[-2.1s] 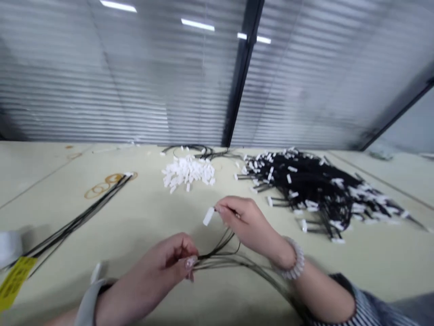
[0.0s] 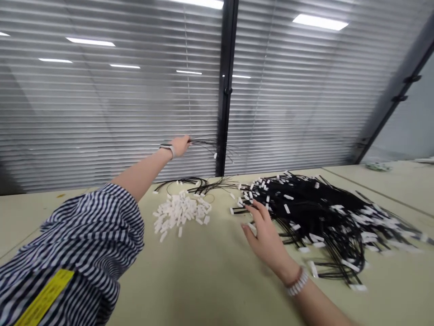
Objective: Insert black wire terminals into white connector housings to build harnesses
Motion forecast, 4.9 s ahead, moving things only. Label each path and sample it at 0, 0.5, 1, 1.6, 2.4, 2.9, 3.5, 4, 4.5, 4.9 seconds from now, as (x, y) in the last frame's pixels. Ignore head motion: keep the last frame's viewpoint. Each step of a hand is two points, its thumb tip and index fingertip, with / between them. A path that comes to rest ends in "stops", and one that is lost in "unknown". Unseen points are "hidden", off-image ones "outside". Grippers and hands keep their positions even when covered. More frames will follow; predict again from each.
black wire harness with white connectors: (202, 143) (185, 183) (180, 186) stops
black wire bundle with white connector: hidden hidden hidden (23, 288) (241, 295) (235, 309) (229, 310) (229, 312) (222, 319) outside
white connector housing: hidden hidden hidden hidden hidden hidden (186, 271) (178, 279) (177, 312) (176, 314)
left hand: (191, 149)/(189, 145) (173, 184)/(170, 182) unknown
right hand: (247, 225)/(245, 208) (241, 231)/(239, 213) (233, 232)/(234, 212) (135, 279)/(158, 216) outside (187, 236)/(182, 234) (184, 270)/(178, 264) (179, 290)/(176, 275) (174, 304)/(181, 302) (182, 316)/(189, 321)

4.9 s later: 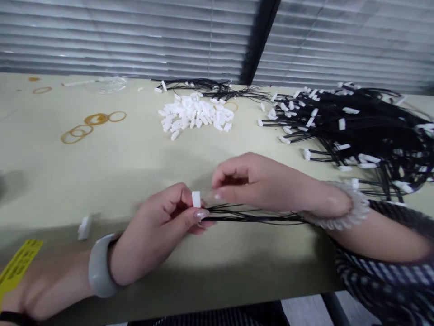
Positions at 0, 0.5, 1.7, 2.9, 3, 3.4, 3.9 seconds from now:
black wire bundle with white connector: (248, 216) (229, 217) (263, 220) (255, 223) (254, 223) (253, 222) (254, 232)
white connector housing: (197, 199) (188, 216) (192, 192) (190, 190) (190, 190) (192, 191) (199, 200)
left hand: (207, 207)/(199, 214) (201, 219)/(205, 216) (202, 206)/(205, 209) (203, 203)/(204, 209) (204, 204)/(204, 210) (206, 204)/(205, 212) (213, 208)/(211, 226)
right hand: (208, 200)/(215, 206) (223, 203)/(247, 219) (297, 96)/(274, 94) (228, 174)/(230, 186) (228, 174)/(230, 186) (227, 175)/(227, 188) (215, 186)/(210, 197)

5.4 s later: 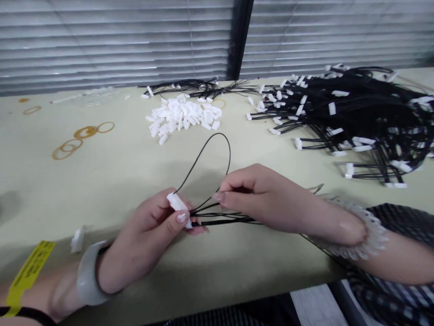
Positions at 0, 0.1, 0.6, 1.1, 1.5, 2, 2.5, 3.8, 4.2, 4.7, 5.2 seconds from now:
black wire bundle with white connector: (234, 217) (234, 218) (237, 225) (244, 234) (231, 225) (224, 225) (224, 232) (246, 230) (247, 228) (239, 226) (234, 227)
white connector housing: (176, 203) (175, 200) (180, 199) (178, 198) (178, 199) (181, 202) (185, 206) (182, 202) (179, 198) (176, 193) (172, 196)
left hand: (190, 210)/(192, 220) (190, 210)/(193, 221) (194, 207)/(194, 218) (193, 209)/(190, 219) (193, 207)/(190, 221) (194, 209)/(193, 226) (196, 216)/(198, 236) (192, 214)/(196, 220) (188, 210)/(192, 216) (187, 208)/(192, 210) (184, 206)/(187, 212)
right hand: (217, 197)/(227, 213) (220, 194)/(231, 210) (233, 195)/(248, 209) unknown

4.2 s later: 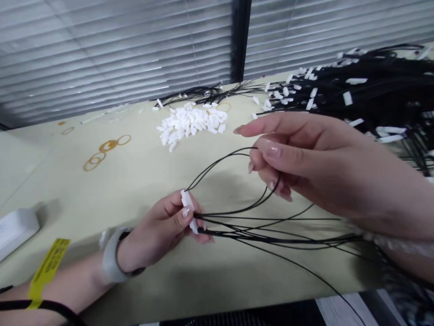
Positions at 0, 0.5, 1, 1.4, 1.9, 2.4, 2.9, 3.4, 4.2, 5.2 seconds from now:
black wire bundle with white connector: (250, 228) (245, 227) (239, 227) (242, 243) (242, 211) (228, 234) (231, 225) (234, 230) (238, 238) (229, 226)
white connector housing: (186, 200) (183, 196) (180, 198) (178, 206) (176, 197) (177, 197) (178, 196) (184, 201) stops
left hand: (195, 212)/(200, 217) (194, 209)/(198, 212) (192, 208)/(194, 213) (188, 216)/(194, 222) (192, 207)/(189, 209) (191, 208)/(191, 213) (189, 207)/(193, 212) (194, 211)/(198, 219) (197, 213)/(201, 224) (197, 210)/(197, 220)
right hand: (256, 146)/(242, 142) (258, 196)/(277, 200) (240, 209)/(242, 234) (218, 227)/(233, 239) (317, 155)/(308, 158) (197, 182)/(162, 189) (221, 183)/(232, 197) (212, 182)/(225, 195) (196, 186)/(210, 196) (247, 213)/(244, 230)

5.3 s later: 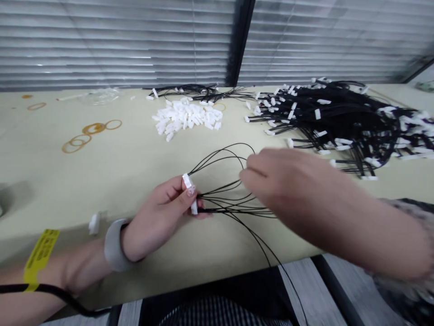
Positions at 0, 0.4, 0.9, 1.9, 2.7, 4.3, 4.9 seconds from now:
black wire bundle with white connector: (236, 199) (236, 194) (229, 198) (232, 205) (233, 216) (247, 201) (243, 199)
white connector housing: (188, 182) (189, 182) (188, 181) (191, 185) (195, 191) (194, 184) (187, 178)
left hand: (200, 188)/(200, 199) (202, 187)/(198, 199) (202, 187)/(201, 197) (202, 192)/(203, 203) (206, 197)/(209, 209) (207, 192)/(204, 200) (203, 187)/(200, 193)
right hand: (268, 178)/(264, 196) (318, 43)/(282, 25) (221, 159)/(223, 170) (228, 166)/(229, 173) (214, 181)/(222, 192) (273, 129)/(245, 121) (256, 193)/(252, 199)

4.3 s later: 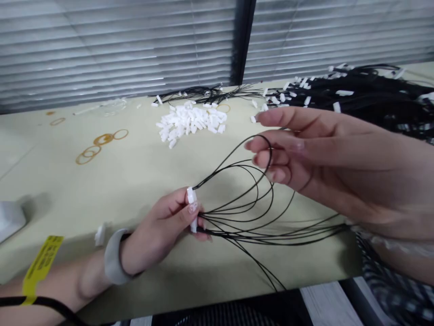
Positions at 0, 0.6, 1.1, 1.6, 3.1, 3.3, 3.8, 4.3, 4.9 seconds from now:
black wire bundle with white connector: (248, 220) (244, 215) (243, 207) (235, 212) (229, 230) (229, 218) (233, 203) (231, 202) (225, 216)
white connector housing: (192, 197) (183, 191) (181, 193) (181, 193) (190, 201) (187, 196) (184, 193) (185, 191) (187, 196)
left hand: (205, 206)/(203, 214) (199, 202)/(198, 206) (199, 203)/(196, 206) (195, 197)/(193, 207) (202, 208)/(203, 218) (202, 201)/(200, 213) (199, 197)/(196, 211) (196, 195)/(195, 207) (201, 201)/(197, 216)
right hand: (274, 138)/(242, 129) (260, 207)/(256, 213) (268, 193)/(266, 199) (305, 142)/(262, 142) (200, 187)/(212, 202) (211, 187)/(217, 191) (280, 189)/(280, 204) (400, 80)/(358, 48) (209, 183)/(229, 197)

